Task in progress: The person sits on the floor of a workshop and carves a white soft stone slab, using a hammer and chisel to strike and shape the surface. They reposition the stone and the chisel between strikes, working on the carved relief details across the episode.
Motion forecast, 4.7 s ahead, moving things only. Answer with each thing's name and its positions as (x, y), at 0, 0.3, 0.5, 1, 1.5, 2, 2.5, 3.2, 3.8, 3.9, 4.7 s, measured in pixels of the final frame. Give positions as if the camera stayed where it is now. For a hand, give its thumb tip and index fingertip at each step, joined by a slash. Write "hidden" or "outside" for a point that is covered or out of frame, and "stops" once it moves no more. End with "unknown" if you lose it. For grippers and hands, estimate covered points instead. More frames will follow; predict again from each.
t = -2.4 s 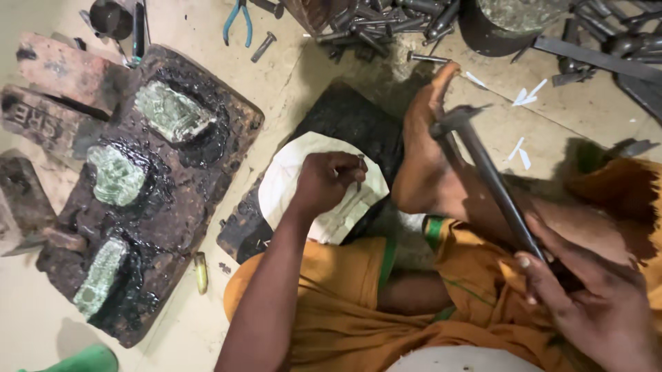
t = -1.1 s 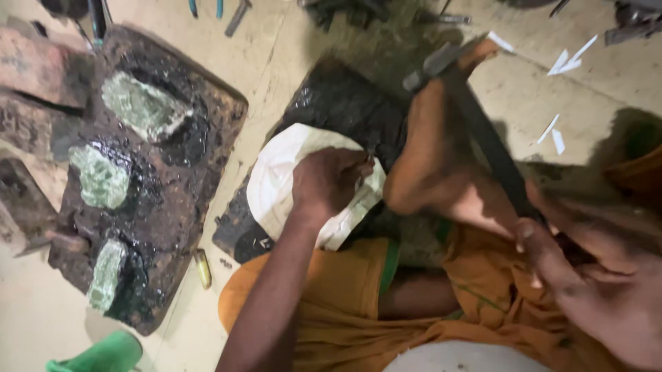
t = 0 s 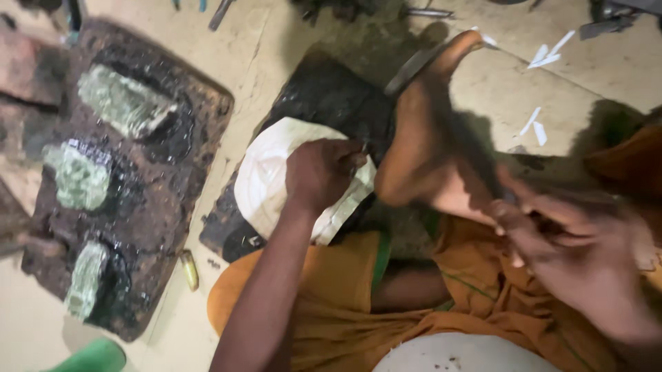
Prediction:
dark-handled hammer: (463, 139) (473, 130) (453, 144) (461, 142) (445, 141) (431, 162) (471, 164) (421, 179) (385, 177) (376, 188) (365, 193)
thin steel chisel: (363, 155) (362, 153) (364, 151) (357, 152) (357, 149) (355, 152) (296, 167) (352, 152) (353, 154) (352, 155) (350, 163)
left hand: (362, 158)/(361, 148) (364, 156)/(364, 145) (364, 157)/(362, 148) (363, 154)/(361, 149) (358, 153)/(358, 149) (360, 156)/(355, 148) (303, 166)/(298, 162) (356, 155)/(354, 150) (352, 156)/(356, 152) (352, 156)/(356, 152) (353, 166)/(351, 160)
right hand: (496, 221)/(488, 192) (501, 211)/(492, 187) (491, 217)/(485, 185) (490, 219)/(488, 184) (480, 224)/(479, 191) (472, 241)/(471, 203) (494, 252)/(514, 196) (432, 212)/(436, 165) (395, 221)/(392, 185) (397, 221)/(394, 186) (402, 235)/(394, 201)

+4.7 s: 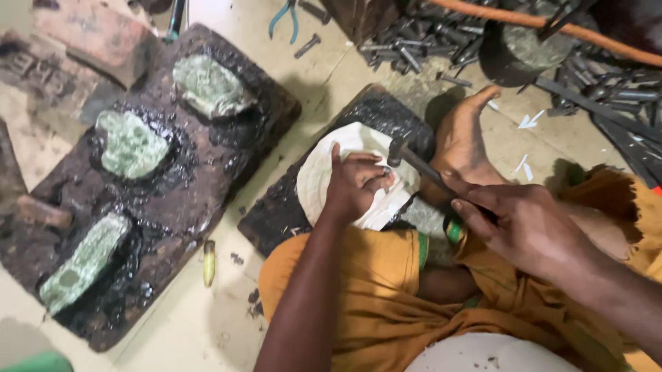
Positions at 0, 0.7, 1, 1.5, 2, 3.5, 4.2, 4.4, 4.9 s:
dark-handled hammer: (434, 178) (424, 189) (426, 187) (425, 189) (422, 188) (625, 205) (495, 136) (462, 131) (483, 164)
thin steel chisel: (388, 180) (381, 184) (377, 183) (376, 185) (375, 186) hidden hidden hidden hidden
white carved slab: (357, 178) (357, 178) (357, 178) (357, 178) (357, 178) (357, 178) (357, 178) (357, 178) (373, 170)
small black base board: (341, 174) (341, 174) (341, 174) (341, 174) (341, 174) (341, 174) (341, 174) (341, 174) (366, 162)
left hand: (391, 182)/(388, 179) (381, 185)/(381, 187) (380, 187)/(381, 187) (379, 188)/(376, 192) (376, 189)/(377, 189) (292, 319)/(292, 314) (284, 287)/(300, 265) (284, 287)/(302, 269) (265, 234)/(285, 214)
right hand: (465, 210)/(458, 185) (464, 220)/(456, 196) (460, 225)/(449, 198) (457, 233)/(440, 200) (458, 233)/(440, 201) (593, 239)/(595, 231) (480, 139)/(481, 135) (441, 126)/(449, 119) (466, 148)/(483, 139)

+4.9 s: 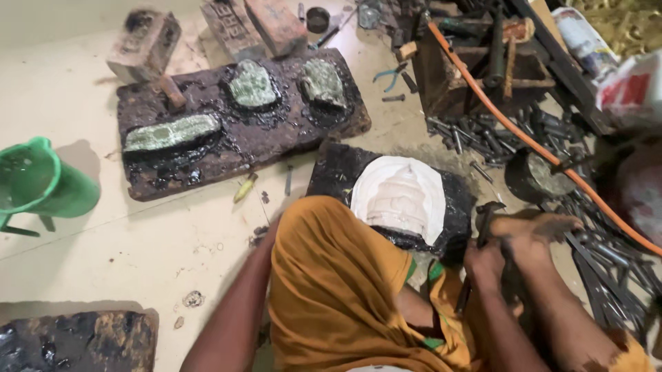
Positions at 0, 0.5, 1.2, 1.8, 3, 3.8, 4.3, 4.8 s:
dark-handled hammer: (478, 248) (571, 287) outside (551, 256) (408, 155) (393, 179) (372, 137) (387, 173)
thin steel chisel: hidden (235, 187) (362, 206) (363, 198) (377, 206) stops
left hand: (297, 201)/(317, 199) (251, 176)/(258, 178) (374, 200)/(374, 197) (370, 194)/(369, 190) (382, 206)/(383, 202) (378, 206)/(378, 204) stops
right hand: (470, 228)/(486, 230) (562, 280)/(536, 272) (655, 321)/(631, 316) (571, 291)/(569, 273) (432, 168)/(421, 158) (423, 178)/(417, 175) (403, 166)/(412, 167) (416, 183)/(406, 174)

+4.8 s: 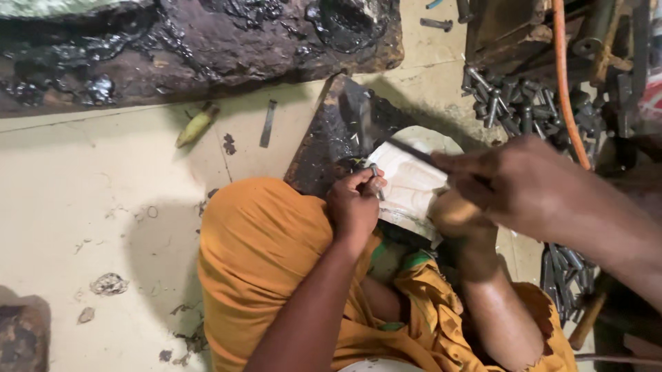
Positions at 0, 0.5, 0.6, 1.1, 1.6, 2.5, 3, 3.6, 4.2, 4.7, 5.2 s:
dark-handled hammer: (424, 157) (476, 125) (482, 168) (510, 293) (497, 240) (467, 239) (463, 282) (470, 248) (449, 230) (433, 222) (419, 219)
thin steel chisel: (375, 181) (372, 175) (368, 171) (214, 128) (212, 159) stops
flat wide steel chisel: hidden hidden hidden hidden hidden (119, 306) (304, 190) (353, 182) (363, 192) (366, 194) (367, 188)
left hand: (380, 179)/(380, 174) (379, 171)/(379, 166) (372, 165)/(370, 160) (202, 130)/(198, 125) (239, 269)/(236, 233) (131, 310)/(122, 300) (292, 171)/(280, 151) (368, 190)/(366, 183) (364, 195)/(371, 187) (364, 195)/(373, 187) (370, 190)/(375, 186)
right hand: (464, 188)/(451, 166) (525, 200)/(513, 167) (523, 236)/(514, 203) (479, 209)/(509, 191) (462, 207)/(488, 192) (467, 288)/(473, 265) (470, 326)/(478, 301) (503, 316)/(505, 277) (483, 305)/(484, 262) (474, 306)/(470, 254) (469, 302)/(461, 252)

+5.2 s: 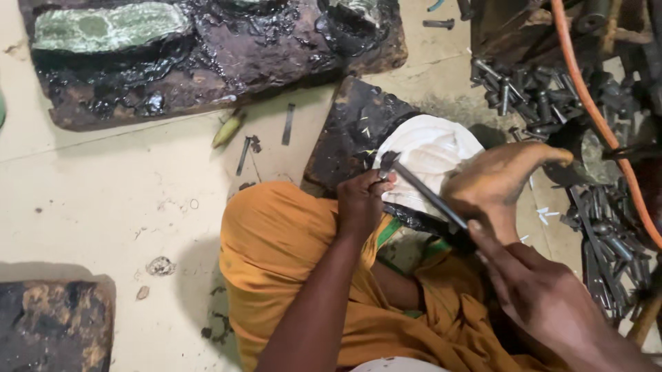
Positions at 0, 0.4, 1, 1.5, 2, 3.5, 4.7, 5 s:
dark-handled hammer: (434, 200) (435, 197) (475, 199) (452, 203) (512, 250) (479, 149) (498, 142) (504, 140)
thin steel chisel: (243, 156) (243, 156) (243, 156) (243, 156) (243, 156) (397, 169) (405, 171) (407, 172)
flat wide steel chisel: (384, 178) (383, 174) (386, 179) (376, 177) (206, 126) (199, 186) stops
left hand: (386, 179)/(391, 176) (386, 179)/(392, 176) (380, 182)/(390, 178) (372, 178)/(374, 170) (220, 144)/(208, 136) (402, 177)/(404, 169) (409, 179)/(409, 172) (411, 179)/(411, 172)
right hand: (493, 279)/(477, 228) (495, 265)/(484, 220) (512, 274)/(510, 231) (485, 273)/(490, 241) (519, 303)/(532, 283) (465, 185)/(458, 152) (549, 211)/(535, 182) (548, 211)/(538, 180)

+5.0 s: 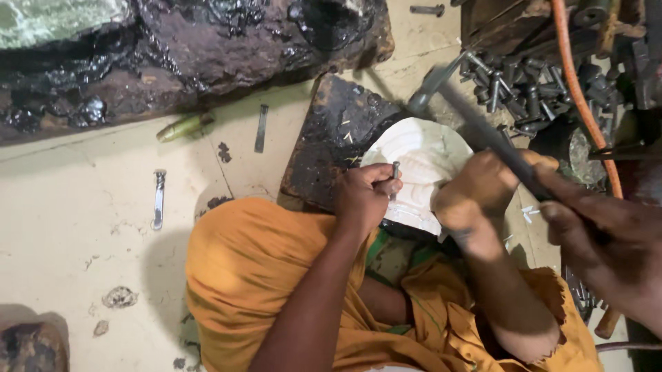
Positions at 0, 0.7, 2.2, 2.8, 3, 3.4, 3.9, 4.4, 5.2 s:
dark-handled hammer: (499, 147) (474, 197) (492, 225) (517, 239) (563, 206) (540, 209) (502, 219) (494, 241) (484, 241)
thin steel chisel: (394, 180) (402, 183) (421, 189) (412, 186) (412, 187) (416, 191) (422, 195) (427, 198) (431, 200)
left hand: (398, 183)/(397, 175) (404, 187)/(401, 177) (417, 189)/(415, 176) (404, 187)/(409, 181) (406, 189)/(409, 183) (407, 190)/(413, 182) (415, 196)/(416, 189) (414, 196)/(418, 193) (419, 200)/(421, 196)
right hand: (544, 225)/(534, 192) (537, 258)/(527, 233) (532, 293)/(539, 256) (537, 305)/(551, 265) (556, 290)/(575, 248) (532, 284)/(541, 243) (522, 291)/(532, 256) (523, 300)/(536, 267) (520, 304)/(531, 274)

